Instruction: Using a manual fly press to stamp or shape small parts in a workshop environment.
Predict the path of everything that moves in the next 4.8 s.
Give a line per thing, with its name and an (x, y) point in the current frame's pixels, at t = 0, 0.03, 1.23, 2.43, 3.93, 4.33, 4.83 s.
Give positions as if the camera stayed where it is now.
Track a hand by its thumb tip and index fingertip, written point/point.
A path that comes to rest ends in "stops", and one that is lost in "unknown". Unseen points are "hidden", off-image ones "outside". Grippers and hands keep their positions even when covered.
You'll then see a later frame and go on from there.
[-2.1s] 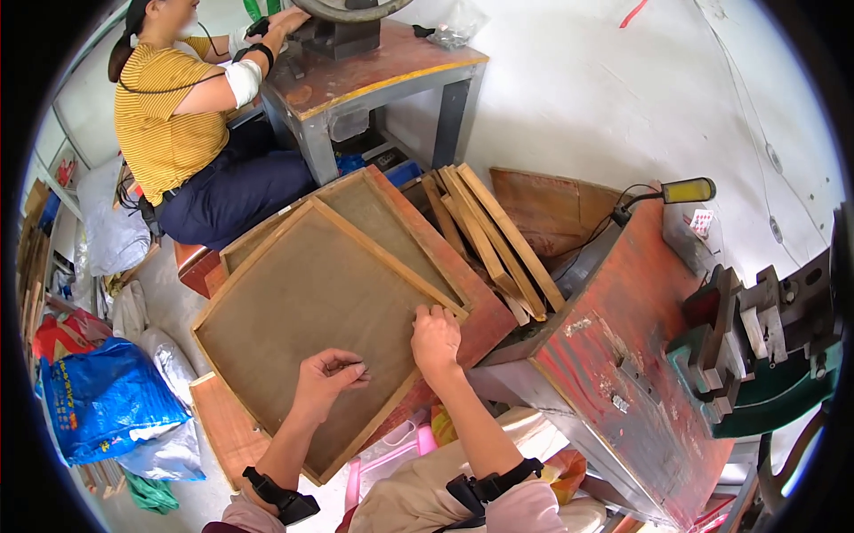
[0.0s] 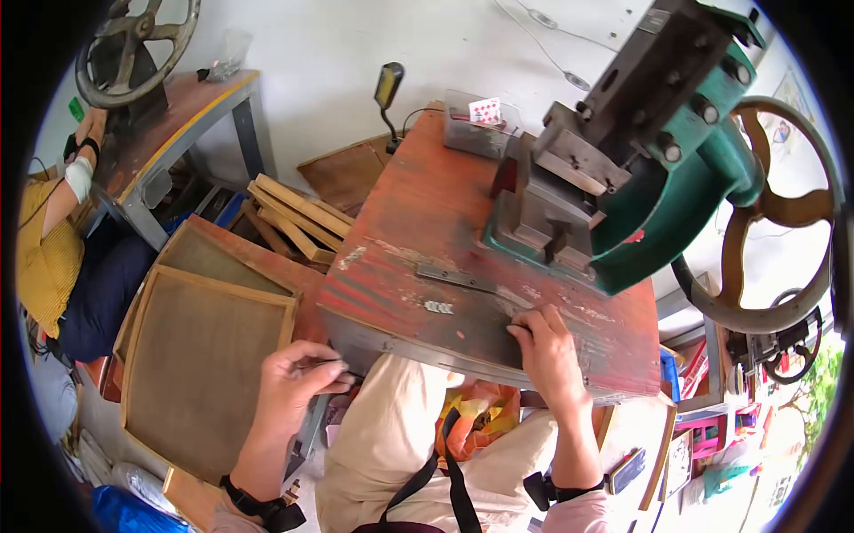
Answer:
thin metal tweezers: (324, 364) (337, 365) (442, 361) (399, 306) (404, 323) (406, 341) (415, 355)
bunch of small silver metal blanks: (436, 306) (436, 306) (436, 306) (422, 308) (429, 324) (428, 343) (439, 353)
left hand: (328, 362)/(327, 353) (347, 362)/(346, 353) (453, 369)/(442, 345) (409, 310)/(414, 301) (415, 329)/(405, 317) (411, 347)/(399, 337) (426, 361)/(413, 351)
right hand: (511, 332)/(512, 325) (519, 329)/(519, 323) (483, 344)/(486, 340) (436, 308)/(433, 299) (463, 303)/(462, 292) (504, 308)/(505, 299) (465, 331)/(472, 320)

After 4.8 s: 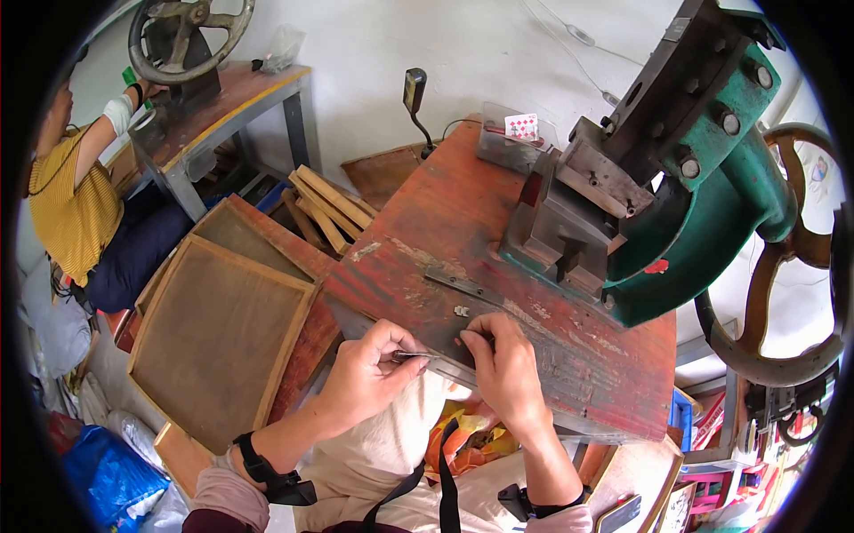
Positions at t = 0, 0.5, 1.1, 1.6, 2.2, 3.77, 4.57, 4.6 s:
thin metal tweezers: (411, 354) (414, 364) (413, 367) (430, 380) (419, 373) (414, 362) (409, 353) (410, 354)
small silver metal blank: (462, 310) (462, 310) (462, 310) (462, 310) (462, 310) (462, 310) (437, 358) (436, 358)
left hand: (422, 363)/(409, 350) (429, 370)/(419, 358) (428, 376)/(414, 363) (443, 389)/(431, 362) (437, 383)/(423, 354) (428, 374)/(429, 349) (421, 360)/(427, 349) (422, 361)/(428, 350)
right hand: (467, 340)/(476, 330) (438, 360)/(438, 354) (439, 368)/(440, 361) (452, 384)/(453, 375) (454, 390)/(444, 366) (452, 378)/(455, 357) (449, 361)/(447, 350) (448, 363)/(446, 352)

